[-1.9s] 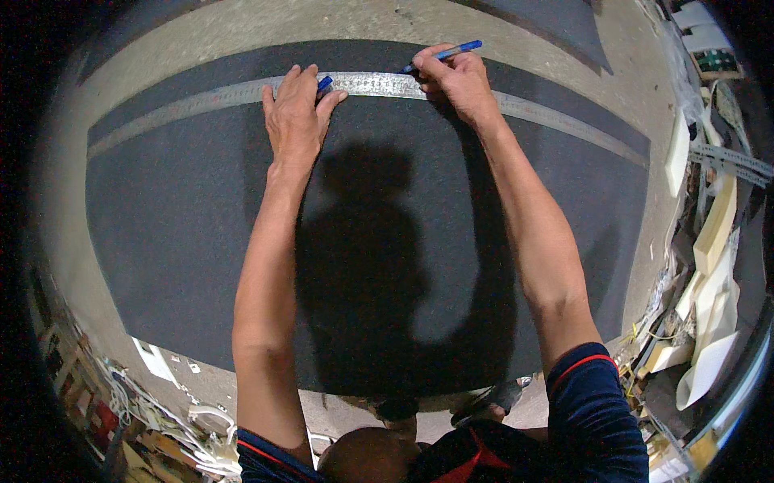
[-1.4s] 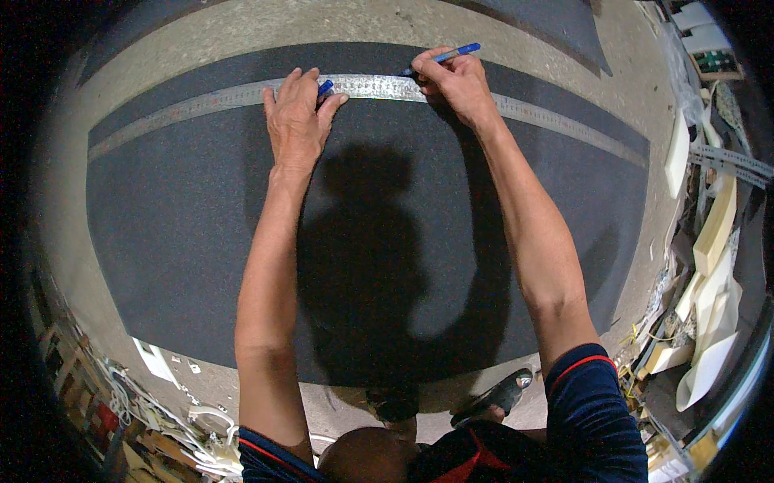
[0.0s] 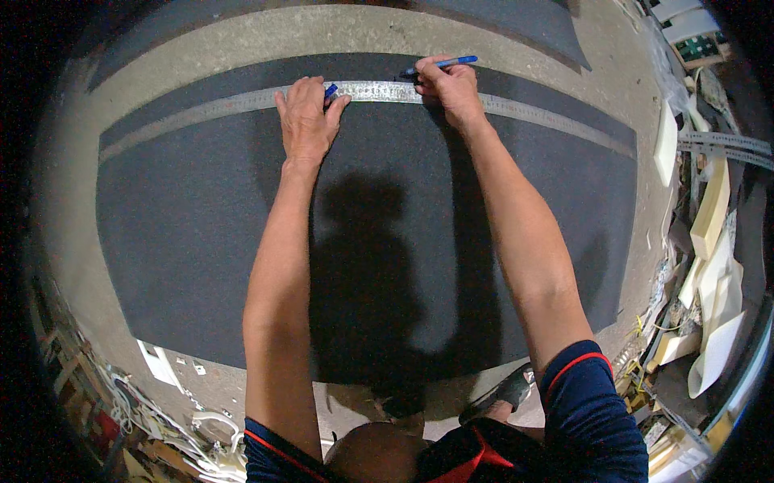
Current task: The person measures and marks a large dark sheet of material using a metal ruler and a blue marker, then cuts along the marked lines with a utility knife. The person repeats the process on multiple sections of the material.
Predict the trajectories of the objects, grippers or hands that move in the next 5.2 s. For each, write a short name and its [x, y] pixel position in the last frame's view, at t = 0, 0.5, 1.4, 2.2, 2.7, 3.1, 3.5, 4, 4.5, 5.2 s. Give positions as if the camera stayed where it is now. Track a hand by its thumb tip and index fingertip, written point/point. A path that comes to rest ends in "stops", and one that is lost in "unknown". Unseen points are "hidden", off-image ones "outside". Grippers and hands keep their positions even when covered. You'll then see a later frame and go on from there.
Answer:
long metal ruler: [387, 92] [387, 92] [387, 92] [387, 92] [400, 93] [413, 165] [473, 308] [485, 330] [483, 332] [404, 337]
blue marker pen: [440, 65] [434, 66] [434, 66] [430, 67] [498, 128] [577, 265] [534, 293] [554, 304] [555, 306] [523, 291]
blue pen cap: [330, 91] [330, 92] [328, 95] [329, 95] [331, 91] [312, 141] [297, 307] [315, 322] [319, 322] [329, 313]
left hand: [345, 99]/[323, 80] [345, 100]/[323, 80] [344, 99]/[321, 81] [344, 100]/[322, 83] [345, 96]/[324, 87] [336, 158]/[297, 148] [322, 311]/[295, 302] [336, 331]/[310, 327] [343, 334]/[314, 330] [358, 333]/[318, 319]
right hand: [419, 63]/[417, 68] [410, 67]/[412, 70] [409, 68]/[409, 70] [404, 73]/[404, 71] [476, 120]/[471, 108] [571, 252]/[581, 238] [508, 300]/[544, 274] [537, 298]/[567, 290] [540, 299]/[570, 293] [503, 287]/[501, 272]

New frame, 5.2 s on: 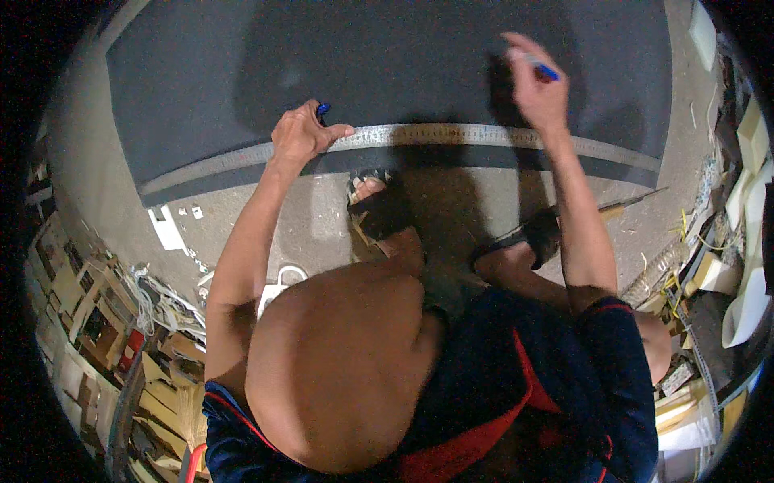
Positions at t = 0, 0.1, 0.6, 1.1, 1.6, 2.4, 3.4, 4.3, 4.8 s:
long metal ruler: [405, 134] [402, 137] [391, 134] [387, 136] [388, 137] [389, 135] [398, 135] [381, 137] [384, 137]
blue marker pen: [537, 65] [464, 79] [423, 111] [416, 110] [418, 110] [419, 108] [427, 106] [433, 108] [434, 107]
blue pen cap: [323, 110] [322, 113] [323, 108] [326, 108] [327, 107] [326, 108] [324, 108] [336, 107] [339, 107]
left hand: [353, 130]/[313, 121] [352, 134]/[312, 122] [355, 130]/[314, 114] [356, 132]/[315, 118] [356, 132]/[316, 121] [358, 133]/[316, 113] [354, 132]/[311, 113] [363, 132]/[327, 120] [363, 134]/[333, 120]
right hand: [510, 55]/[507, 43] [443, 82]/[436, 77] [402, 122]/[402, 117] [396, 121]/[396, 116] [398, 120]/[397, 117] [399, 118]/[398, 114] [406, 117]/[405, 113] [415, 116]/[412, 113] [415, 114]/[414, 113]

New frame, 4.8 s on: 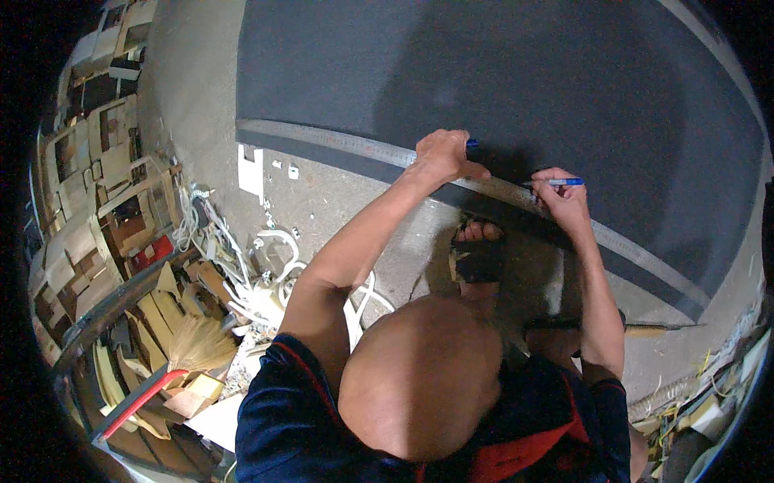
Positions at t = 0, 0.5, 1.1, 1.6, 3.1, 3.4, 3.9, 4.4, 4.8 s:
long metal ruler: [501, 190] [500, 189] [501, 189] [506, 192] [512, 237] [515, 241] [632, 149] [618, 179] [592, 207]
blue marker pen: [554, 182] [554, 183] [555, 182] [547, 178] [576, 244] [606, 269] [725, 316] [643, 367] [583, 352]
blue pen cap: [472, 144] [472, 143] [472, 144] [463, 142] [447, 185] [451, 230] [459, 208] [510, 252] [551, 200]
left hand: [485, 179]/[461, 153] [485, 178]/[461, 153] [485, 178]/[461, 151] [480, 176]/[453, 147] [467, 211]/[439, 188] [467, 244]/[453, 214] [443, 207]/[447, 199] [499, 256]/[502, 239] [552, 213]/[557, 184]
right hand: [535, 182]/[535, 179] [535, 183]/[534, 181] [536, 181]/[534, 179] [528, 183]/[527, 179] [563, 241]/[567, 215] [586, 278]/[598, 251] [709, 310]/[728, 292] [625, 353]/[645, 352] [567, 336]/[586, 338]

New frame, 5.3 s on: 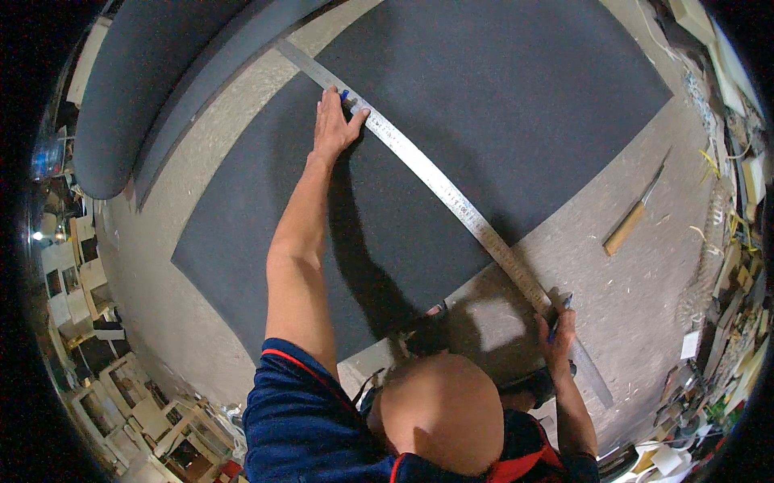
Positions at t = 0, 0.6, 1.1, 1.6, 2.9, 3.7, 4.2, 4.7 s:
long metal ruler: [474, 222] [469, 213] [465, 210] [485, 235] [485, 243] [484, 238] [463, 210] [477, 220]
blue marker pen: [560, 319] [557, 322] [553, 324] [548, 320] [538, 328] [543, 320] [552, 325] [564, 304]
blue pen cap: [345, 95] [348, 90] [348, 88] [332, 82] [330, 83] [328, 85] [345, 90] [336, 96]
left hand: [366, 110]/[331, 87] [375, 109]/[340, 77] [376, 105]/[338, 76] [365, 98]/[322, 74] [363, 99]/[322, 74] [362, 99]/[322, 76] [377, 98]/[331, 84] [368, 100]/[327, 86]
right hand: [538, 317]/[554, 302] [540, 321]/[553, 305] [536, 322]/[550, 308] [531, 319]/[547, 305] [527, 324]/[542, 308] [530, 320]/[544, 301] [537, 324]/[548, 304] [558, 311]/[568, 281]

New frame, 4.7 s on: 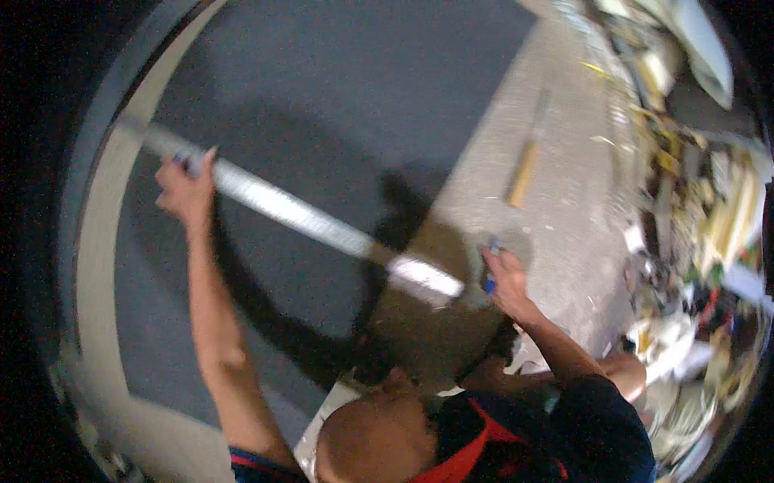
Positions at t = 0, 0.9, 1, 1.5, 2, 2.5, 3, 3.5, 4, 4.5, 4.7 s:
blue marker pen: [491, 266] [439, 246] stops
blue pen cap: [181, 162] [191, 155] [193, 151] [194, 150] [195, 149] [193, 152] [191, 152] [176, 152] [229, 180] [289, 349] [288, 344]
wooden-handled knife: [532, 145] [306, 149] [248, 153] [226, 159] [228, 157] [215, 157] [260, 175] [486, 301] [570, 236] [565, 228] [565, 228]
dark sheet piece: hidden hidden hidden hidden hidden hidden hidden [413, 136] [413, 136] [408, 125] [404, 122]
left hand: [213, 152]/[171, 154] [202, 159]/[176, 150] [205, 156]/[178, 146] [204, 155]/[176, 145] [204, 153]/[177, 142] [203, 156]/[176, 147] [203, 153]/[177, 143] [192, 152]/[167, 141] [245, 185]/[219, 163] [323, 345]/[272, 339] [317, 338]/[279, 338]
right hand: [487, 279]/[486, 249] [344, 182]/[343, 152] [297, 179]/[293, 150] [270, 179]/[270, 161] [274, 179]/[275, 159] [266, 175]/[266, 156] [306, 196]/[308, 179] [505, 317]/[502, 300] [567, 254]/[576, 237] [428, 189]/[449, 169] [428, 166]/[464, 148]

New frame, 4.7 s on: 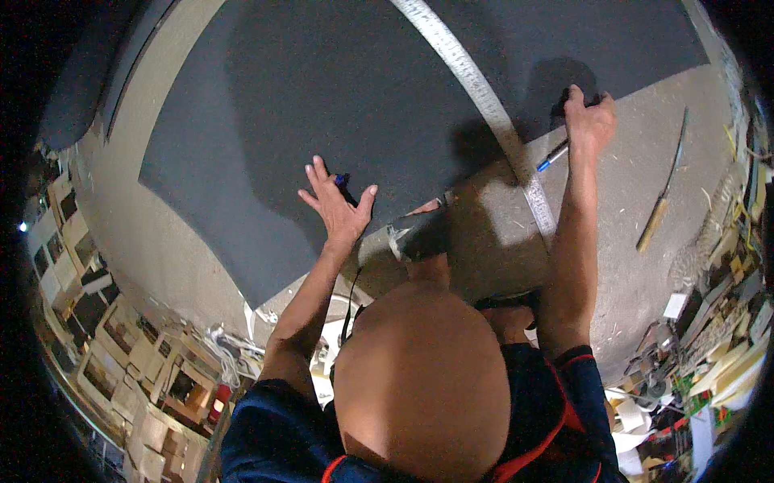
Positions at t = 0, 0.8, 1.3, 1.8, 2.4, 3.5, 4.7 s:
long metal ruler: [498, 121] [498, 121] [498, 121] [493, 116] [623, 137] [615, 166] [615, 166]
blue pen cap: [340, 180] [435, 177] [439, 171] [457, 161] [443, 181] [450, 172] [490, 158]
large dark sheet: [314, 121] [314, 121] [314, 121] [314, 121] [319, 114] [354, 108] [384, 50]
dark sheet piece: [568, 36] [689, 96] [711, 131] [694, 106] stops
left hand: [375, 188]/[334, 170] [434, 183]/[434, 165] [443, 193]/[431, 163] [446, 181]/[443, 154] [443, 187]/[442, 177] [472, 186]/[446, 161] [491, 179]/[480, 149]

